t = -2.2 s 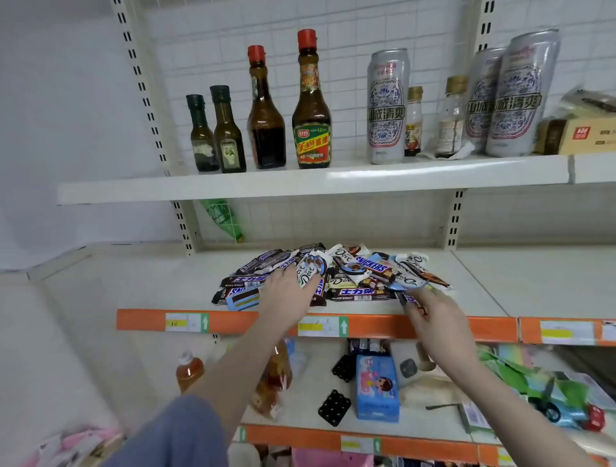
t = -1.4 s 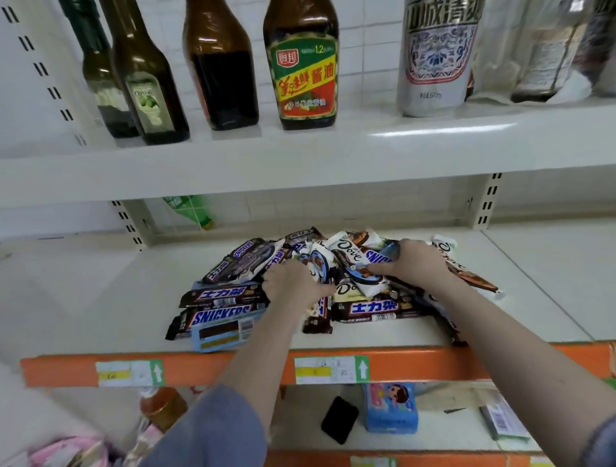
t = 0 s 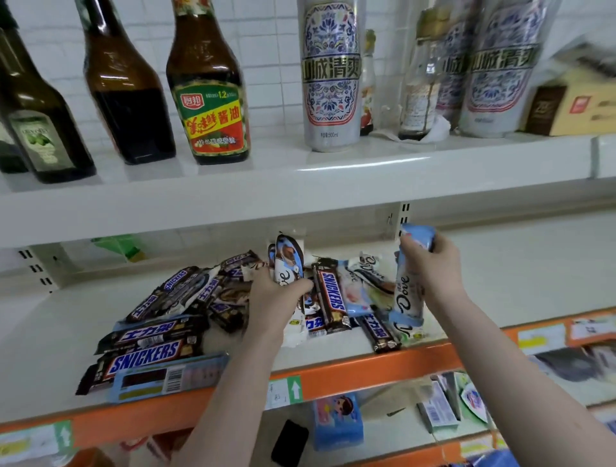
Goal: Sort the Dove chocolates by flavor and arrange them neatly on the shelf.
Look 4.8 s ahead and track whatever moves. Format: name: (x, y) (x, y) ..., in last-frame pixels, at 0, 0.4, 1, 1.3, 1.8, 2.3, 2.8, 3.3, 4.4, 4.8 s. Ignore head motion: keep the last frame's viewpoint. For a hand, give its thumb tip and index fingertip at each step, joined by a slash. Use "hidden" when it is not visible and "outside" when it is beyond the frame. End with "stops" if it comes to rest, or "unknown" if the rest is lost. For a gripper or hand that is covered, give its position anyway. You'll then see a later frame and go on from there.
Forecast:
light blue and pink Dove bar: (411, 279) (575, 291) outside outside (573, 254) (552, 263) (552, 258) (562, 236) (530, 256) (482, 232)
white and blue Dove bar: (289, 265) (433, 260) (558, 244) (524, 240) (528, 249) (502, 247) (483, 249) (479, 246) (477, 247) (471, 251)
white and blue Dove bar: (273, 256) (420, 247) (548, 233) (514, 230) (519, 241) (492, 240) (473, 242) (469, 238) (467, 239) (462, 245)
left hand: (310, 283)/(294, 276) (455, 284)/(433, 272) (570, 265)/(559, 255) (538, 255)/(520, 247) (542, 266)/(522, 260) (514, 267)/(494, 258) (496, 266)/(475, 261) (493, 263)/(472, 258) (486, 265)/(475, 259) (482, 271)/(465, 263)
right hand: (402, 234)/(411, 241) (560, 247)/(564, 248) outside (588, 216)/(605, 224) (584, 264)/(569, 251) (557, 267)/(541, 255) (571, 269)/(547, 261) (547, 224)/(540, 218) (537, 258)/(518, 250) (492, 231)/(477, 225)

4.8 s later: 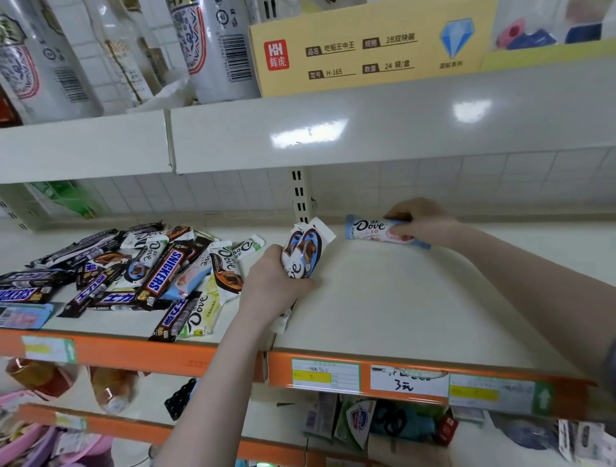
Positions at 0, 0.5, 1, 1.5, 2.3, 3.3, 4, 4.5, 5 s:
light blue and pink Dove bar: (387, 231) (370, 224) (370, 223) (374, 227) stops
white and blue Dove bar: (306, 252) (314, 256) (319, 255) (338, 265) (397, 290) (529, 255) (457, 224) (464, 224) (489, 221)
white and blue Dove bar: (294, 243) (305, 246) (309, 247) (325, 255) (389, 278) (442, 293) (437, 294) stops
white and orange Dove bar: hidden hidden hidden hidden (352, 282) (406, 283) (405, 282) (404, 278) (407, 274)
left hand: (314, 277)/(293, 265) (321, 281)/(300, 264) (324, 281)/(303, 265) (340, 293)/(318, 271) (385, 299)/(370, 267) (443, 298)/(424, 266) (438, 296)/(422, 268) (438, 293)/(422, 264) (442, 292)/(423, 264)
right hand: (396, 231)/(384, 222) (379, 224)/(371, 211) (381, 217)/(377, 212) (373, 242)/(364, 233) (418, 280)/(422, 267) (551, 244)/(547, 241) (483, 219)/(474, 213) (498, 224)/(480, 220) (480, 240)/(467, 237)

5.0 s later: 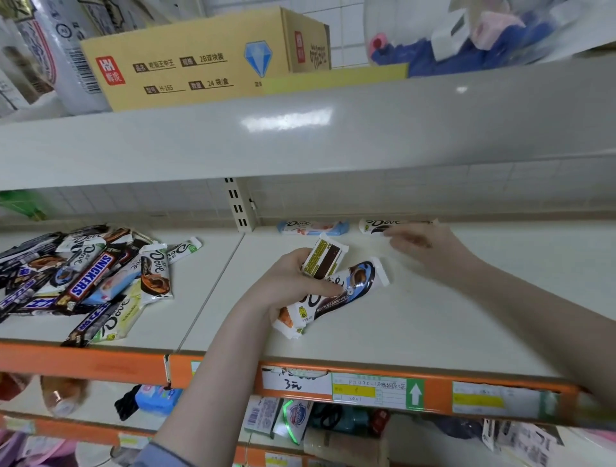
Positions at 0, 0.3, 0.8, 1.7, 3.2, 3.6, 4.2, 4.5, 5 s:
white and blue Dove bar: (339, 291) (355, 291) (392, 267) (394, 234) stops
white and orange Dove bar: (314, 276) (327, 274) (307, 287) (320, 284) (365, 285) (411, 266) (504, 232) (489, 227) (486, 231)
left hand: (342, 293)/(333, 266) (359, 294)/(348, 266) (323, 266)/(326, 265) (339, 287)/(337, 264) (332, 285)/(329, 275) (358, 302)/(345, 294) (504, 315)/(460, 320) (517, 310)/(458, 294) (519, 309)/(462, 285)
right hand: (391, 242)/(382, 238) (379, 283)/(373, 275) (418, 258)/(417, 257) (419, 229)/(424, 227) (393, 267)/(388, 272) (446, 254)/(441, 263) (545, 219)/(543, 228) (525, 218)/(521, 227) (533, 220)/(530, 222)

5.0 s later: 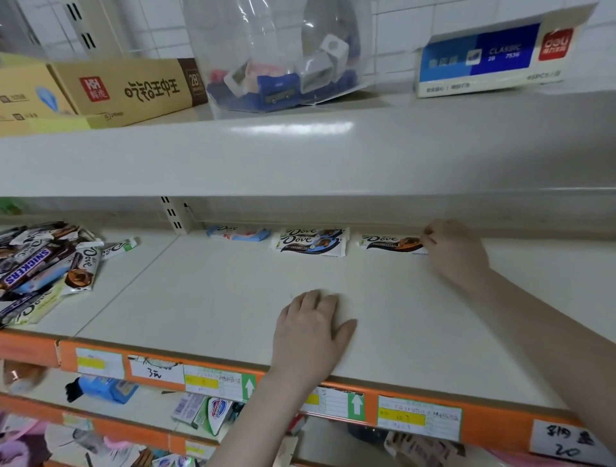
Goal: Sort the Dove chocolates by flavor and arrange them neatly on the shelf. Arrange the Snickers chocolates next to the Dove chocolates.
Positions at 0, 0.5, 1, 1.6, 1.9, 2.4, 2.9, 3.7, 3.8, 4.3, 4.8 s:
white and orange Dove bar: (83, 267) (83, 267) (83, 267) (78, 267) (84, 269) (56, 281) (74, 280) (266, 305) (309, 313) (380, 311) (424, 273)
brown Snickers bar: (27, 267) (27, 267) (27, 267) (27, 267) (52, 252) (39, 252) (17, 251) (169, 279) (205, 282) (273, 282) (307, 287)
light blue and pink Dove bar: (46, 274) (46, 274) (46, 274) (46, 274) (58, 260) (54, 251) (15, 220) (180, 247) (220, 249) (292, 252) (329, 259)
left hand: (356, 318)/(338, 294) (270, 331)/(255, 317) (21, 333)/(8, 316) (40, 265)/(24, 257) (63, 276)/(40, 246) (58, 279)/(47, 268) (23, 265)/(20, 254) (170, 290)/(154, 276) (205, 293)/(190, 279) (275, 291)/(258, 277) (306, 298)/(291, 281)
right hand: (427, 236)/(429, 238) (328, 313)/(333, 296) (95, 298)/(117, 280) (68, 267)/(98, 261) (66, 274)/(104, 261) (48, 293)/(52, 290) (62, 284)/(75, 283) (270, 306)/(268, 309) (315, 310)/(314, 313) (397, 316)/(386, 312) (445, 274)/(436, 265)

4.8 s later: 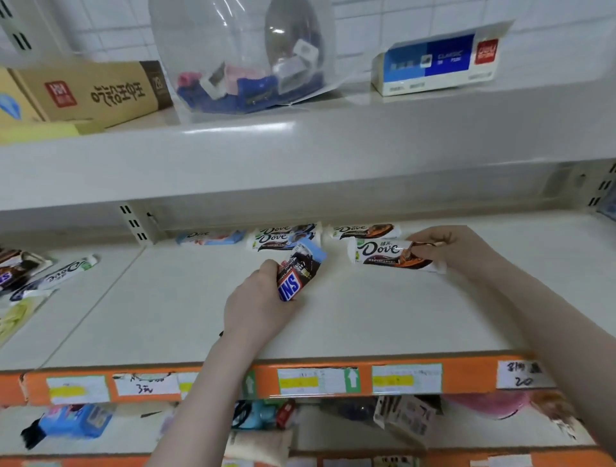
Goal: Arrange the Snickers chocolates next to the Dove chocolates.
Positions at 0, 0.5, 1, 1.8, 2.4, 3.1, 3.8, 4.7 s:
white and orange Dove bar: (396, 254) (375, 238) (370, 240) stops
brown Snickers bar: (293, 280) (306, 278) (303, 274) (307, 285) (299, 292) (265, 298) (461, 252) (482, 272)
light blue and pink Dove bar: (311, 250) (322, 249) (319, 246) (325, 258) (305, 267) (250, 276) (373, 276) (396, 267)
left hand: (293, 290)/(276, 276) (305, 287)/(290, 272) (302, 283)/(287, 269) (308, 292)/(300, 271) (316, 302)/(285, 283) (260, 310)/(237, 291) (381, 291)/(360, 280) (403, 280)/(381, 266)
right hand: (413, 252)/(405, 245) (387, 236)/(385, 232) (379, 251)/(374, 233) (336, 266)/(340, 275) (326, 279)/(326, 284) (290, 293)/(288, 286) (485, 246)/(476, 238) (495, 287)/(477, 266)

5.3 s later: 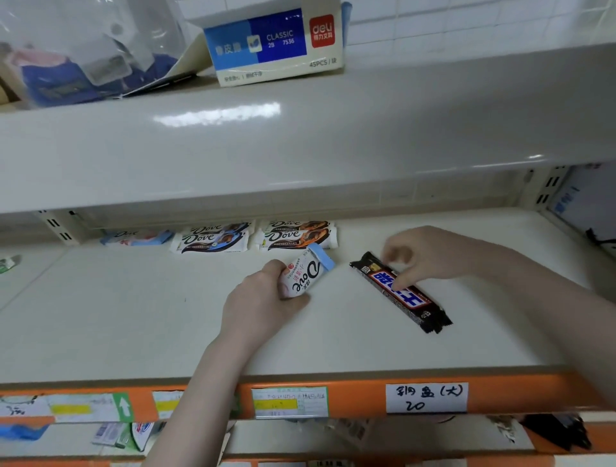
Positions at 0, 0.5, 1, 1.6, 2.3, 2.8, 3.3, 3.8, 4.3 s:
brown Snickers bar: (401, 293) (404, 305) (399, 289) (380, 221) (381, 221) (386, 221) stops
light blue and pink Dove bar: (302, 274) (310, 279) (311, 283) (315, 283) (325, 286) (349, 289) (347, 293) (170, 293) (74, 277)
left hand: (307, 287)/(287, 271) (313, 293)/(293, 277) (314, 298)/(297, 275) (317, 297)/(304, 272) (320, 300)/(315, 272) (348, 316)/(339, 274) (310, 327)/(308, 321) (138, 330)/(134, 329) (33, 318)/(41, 310)
right hand: (389, 288)/(384, 270) (392, 283)/(398, 267) (416, 299)/(407, 282) (391, 230)/(387, 215) (395, 223)/(390, 214) (372, 288)/(364, 277) (361, 281)/(364, 276) (169, 294)/(161, 280) (80, 264)/(52, 267)

